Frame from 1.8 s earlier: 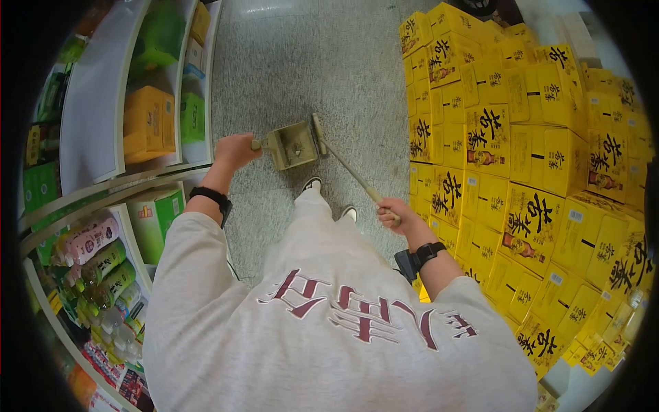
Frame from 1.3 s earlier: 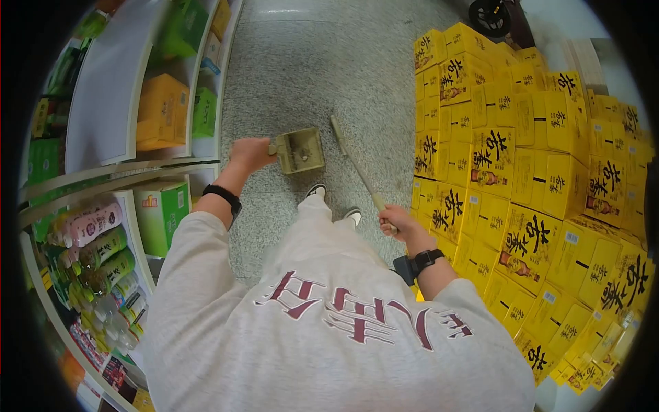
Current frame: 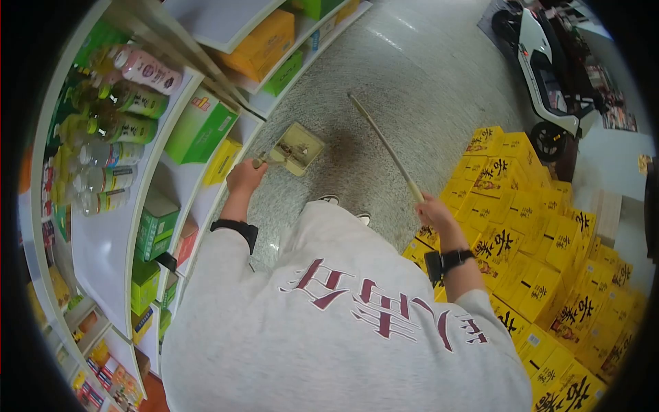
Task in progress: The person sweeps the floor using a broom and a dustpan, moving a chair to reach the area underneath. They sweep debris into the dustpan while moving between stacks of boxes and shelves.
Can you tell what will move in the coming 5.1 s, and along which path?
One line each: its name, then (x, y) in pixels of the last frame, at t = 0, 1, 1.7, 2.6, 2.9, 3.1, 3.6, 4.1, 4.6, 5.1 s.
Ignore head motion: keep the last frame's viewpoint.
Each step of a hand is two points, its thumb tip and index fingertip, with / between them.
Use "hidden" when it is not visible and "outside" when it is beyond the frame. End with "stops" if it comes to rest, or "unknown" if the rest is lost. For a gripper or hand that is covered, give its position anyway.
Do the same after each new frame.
olive long-handled dustpan: (297, 148) (272, 141) (306, 143) (433, 144) (476, 158) (484, 162) (491, 141) (483, 113) (477, 107) (475, 118)
olive long-handled broom: (383, 142) (332, 129) (342, 140) (486, 195) (496, 204) (494, 203) (487, 175) (488, 165) (482, 155) (502, 138)
left hand: (266, 165)/(256, 165) (252, 156)/(240, 159) (254, 156)/(242, 161) (396, 131)/(385, 121) (461, 136)/(455, 125) (477, 143)/(471, 133) (485, 131)/(479, 123) (481, 125)/(476, 119) (479, 124)/(474, 118) (477, 115)/(472, 109)
right hand: (415, 206)/(413, 201) (369, 180)/(364, 175) (351, 180)/(353, 182) (475, 240)/(472, 231) (482, 234)/(480, 232) (478, 229)/(476, 229) (481, 212)/(478, 207) (481, 194)/(481, 193) (477, 191)/(476, 187) (521, 177)/(522, 179)

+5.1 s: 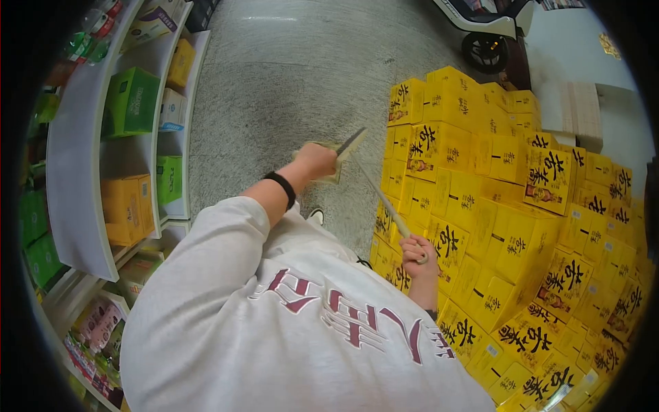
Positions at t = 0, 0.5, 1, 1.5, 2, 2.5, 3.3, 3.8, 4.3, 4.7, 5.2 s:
olive long-handled dustpan: (329, 175) (266, 140) (243, 145) (231, 149) (225, 156) (188, 190) (164, 207) (164, 205) (169, 198) (182, 192) (224, 151)
olive long-handled broom: (375, 187) (358, 174) (293, 166) (308, 163) (283, 144) (226, 119) (203, 171) (196, 159) (203, 166) (210, 178) (338, 140)
left hand: (331, 171)/(323, 162) (231, 157)/(221, 151) (211, 153)/(203, 149) (212, 152)/(204, 148) (204, 186)/(196, 185) (176, 225)/(175, 231) (161, 231)/(160, 238) (160, 230)/(160, 236) (161, 229)/(160, 236) (164, 229)/(162, 235) (182, 197)/(173, 204)
right hand: (413, 234)/(414, 240) (384, 209)/(386, 211) (321, 203)/(325, 201) (330, 200)/(334, 197) (355, 166)/(349, 162) (272, 136)/(271, 132) (248, 175)/(242, 172) (240, 178)/(238, 172) (249, 180)/(245, 173) (259, 185)/(255, 182) (401, 207)/(401, 206)

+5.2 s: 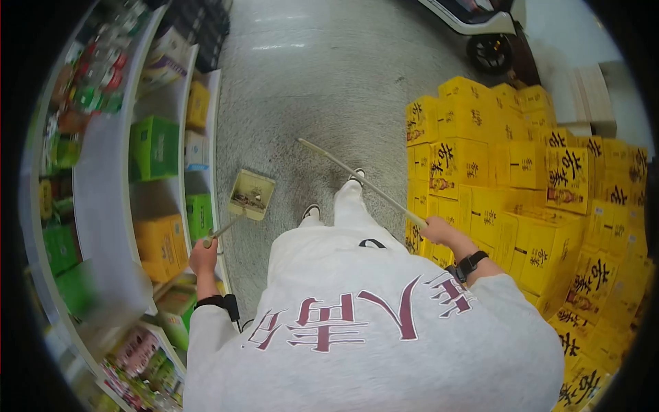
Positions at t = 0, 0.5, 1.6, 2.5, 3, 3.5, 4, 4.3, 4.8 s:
olive long-handled dustpan: (250, 196) (357, 123) (392, 74) (375, 68) (368, 73) (338, 48) (286, 47) (280, 53) (277, 56)
olive long-handled broom: (356, 176) (430, 152) (415, 112) (422, 102) (392, 96) (390, 74) (370, 45) (359, 50) (320, 52)
left hand: (215, 240)/(207, 247) (307, 129)/(293, 127) (377, 74)/(366, 72) (371, 75)/(362, 74) (363, 76)/(355, 73) (285, 57)/(274, 59) (248, 52)/(238, 52) (248, 55)/(239, 55) (252, 55)/(243, 56)
right hand: (422, 235)/(423, 233) (450, 206)/(451, 209) (421, 152)/(420, 151) (444, 145)/(439, 141) (438, 134)/(433, 131) (454, 121)/(443, 118) (391, 64)/(392, 63) (372, 60)/(374, 61) (362, 63)/(355, 65)

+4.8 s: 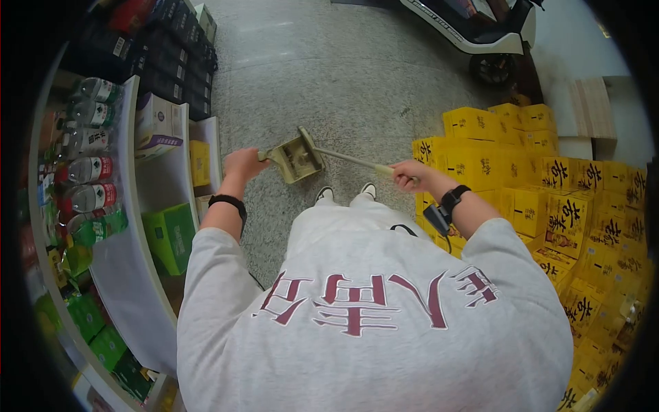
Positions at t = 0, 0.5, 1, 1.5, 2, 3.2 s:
olive long-handled dustpan: (295, 160) (299, 161) (305, 209) (323, 292) (340, 365) outside
olive long-handled broom: (345, 158) (370, 154) (410, 164) (395, 210) (355, 327) (299, 407)
left hand: (267, 162)/(255, 160) (266, 179)/(253, 176) (290, 272)/(286, 279) (336, 338)/(337, 341) (356, 384)/(358, 382) outside
right hand: (393, 178)/(384, 173) (418, 181)/(409, 175) (428, 157)/(431, 159) (399, 200)/(403, 202) (353, 321)/(354, 320) (306, 406)/(305, 403)

